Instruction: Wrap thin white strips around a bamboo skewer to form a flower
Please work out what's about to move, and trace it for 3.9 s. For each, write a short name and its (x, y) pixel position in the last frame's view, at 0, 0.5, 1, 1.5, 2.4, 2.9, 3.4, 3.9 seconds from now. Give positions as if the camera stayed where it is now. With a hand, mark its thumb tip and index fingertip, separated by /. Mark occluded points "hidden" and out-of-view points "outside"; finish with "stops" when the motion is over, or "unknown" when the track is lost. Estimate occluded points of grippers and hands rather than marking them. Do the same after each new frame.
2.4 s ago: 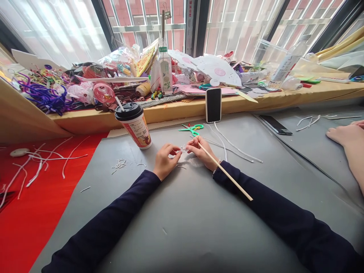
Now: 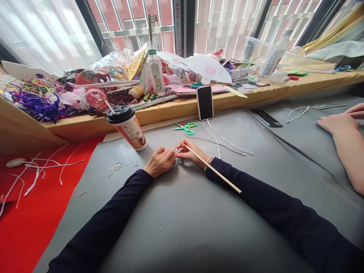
bamboo skewer: (213, 168) (209, 176) (200, 187) (206, 190) (203, 187) (200, 187) (200, 187) (202, 192)
left hand: (175, 158)/(176, 156) (174, 156)/(174, 147) (173, 149)/(173, 145) (172, 148)/(174, 148) (171, 148)/(171, 144) (174, 150)/(173, 149) stops

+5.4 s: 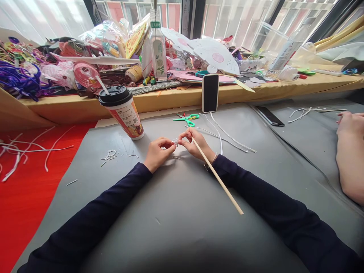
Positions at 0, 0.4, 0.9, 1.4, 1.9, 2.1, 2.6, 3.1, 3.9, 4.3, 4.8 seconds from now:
bamboo skewer: (217, 175) (232, 157) (236, 156) (238, 127) (218, 143) (237, 140) (221, 186) (211, 217) (219, 170) (191, 177) (191, 178)
small white strip flower: (176, 142) (177, 138) (185, 128) (232, 123) stops
thin white strip: (219, 133) (219, 133) (219, 133) (219, 133) (223, 129) (212, 120) (172, 150) (165, 153) (154, 142) (167, 151) (163, 154)
left hand: (176, 146)/(175, 147) (174, 142)/(174, 140) (173, 141)/(172, 144) (175, 143)/(173, 145) (176, 143)/(174, 146) (175, 143)/(175, 145) (173, 141)/(176, 144) (163, 131)/(166, 134) (160, 126)/(163, 136) (173, 138)/(174, 147) (171, 137)/(176, 142)
right hand: (181, 142)/(190, 139) (182, 137)/(192, 136) (190, 127)/(202, 124) (237, 121)/(246, 118) (219, 128)/(224, 124) (209, 124)/(220, 121) (172, 157)/(182, 156) (171, 168)/(179, 170) (180, 136)/(185, 139) (173, 142)/(174, 146) (176, 140)/(185, 140)

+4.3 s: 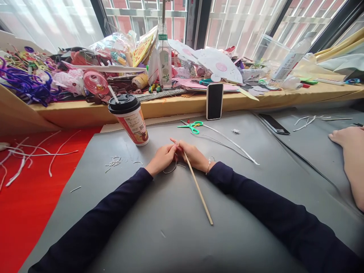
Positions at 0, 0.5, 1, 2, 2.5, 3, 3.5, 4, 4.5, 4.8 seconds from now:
bamboo skewer: (197, 187) (198, 187) (201, 188) (208, 156) (209, 156) (210, 158) (205, 181) (217, 181) (220, 180) (215, 185)
thin white strip: (175, 159) (171, 164) (170, 163) (184, 141) (183, 142) (185, 138) (173, 144) (171, 148) (167, 150) (168, 151)
left hand: (180, 146)/(180, 154) (177, 145)/(182, 150) (180, 150)/(174, 161) (172, 145)/(171, 146) (170, 144)/(164, 142) (175, 140)/(174, 137) (176, 142)/(181, 142) (169, 139)/(173, 138) (154, 134)/(158, 133) (154, 134)/(156, 134)
right hand: (179, 150)/(180, 153) (182, 148)/(192, 148) (182, 149)/(193, 148) (196, 137)/(205, 135) (196, 138)/(204, 135) (195, 139)/(203, 138) (178, 151)/(184, 152) (179, 153)/(188, 154) (178, 157)/(185, 156) (178, 159)/(184, 158)

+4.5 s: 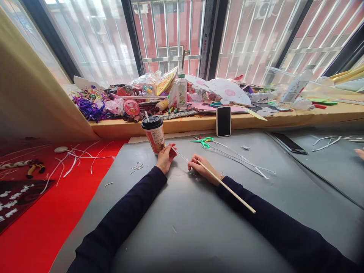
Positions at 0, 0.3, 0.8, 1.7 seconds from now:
bamboo skewer: (226, 187) (222, 190) (210, 199) (216, 190)
left hand: (171, 145)/(174, 144) (172, 144)/(173, 145) (182, 148)/(181, 150) (185, 149)/(185, 151)

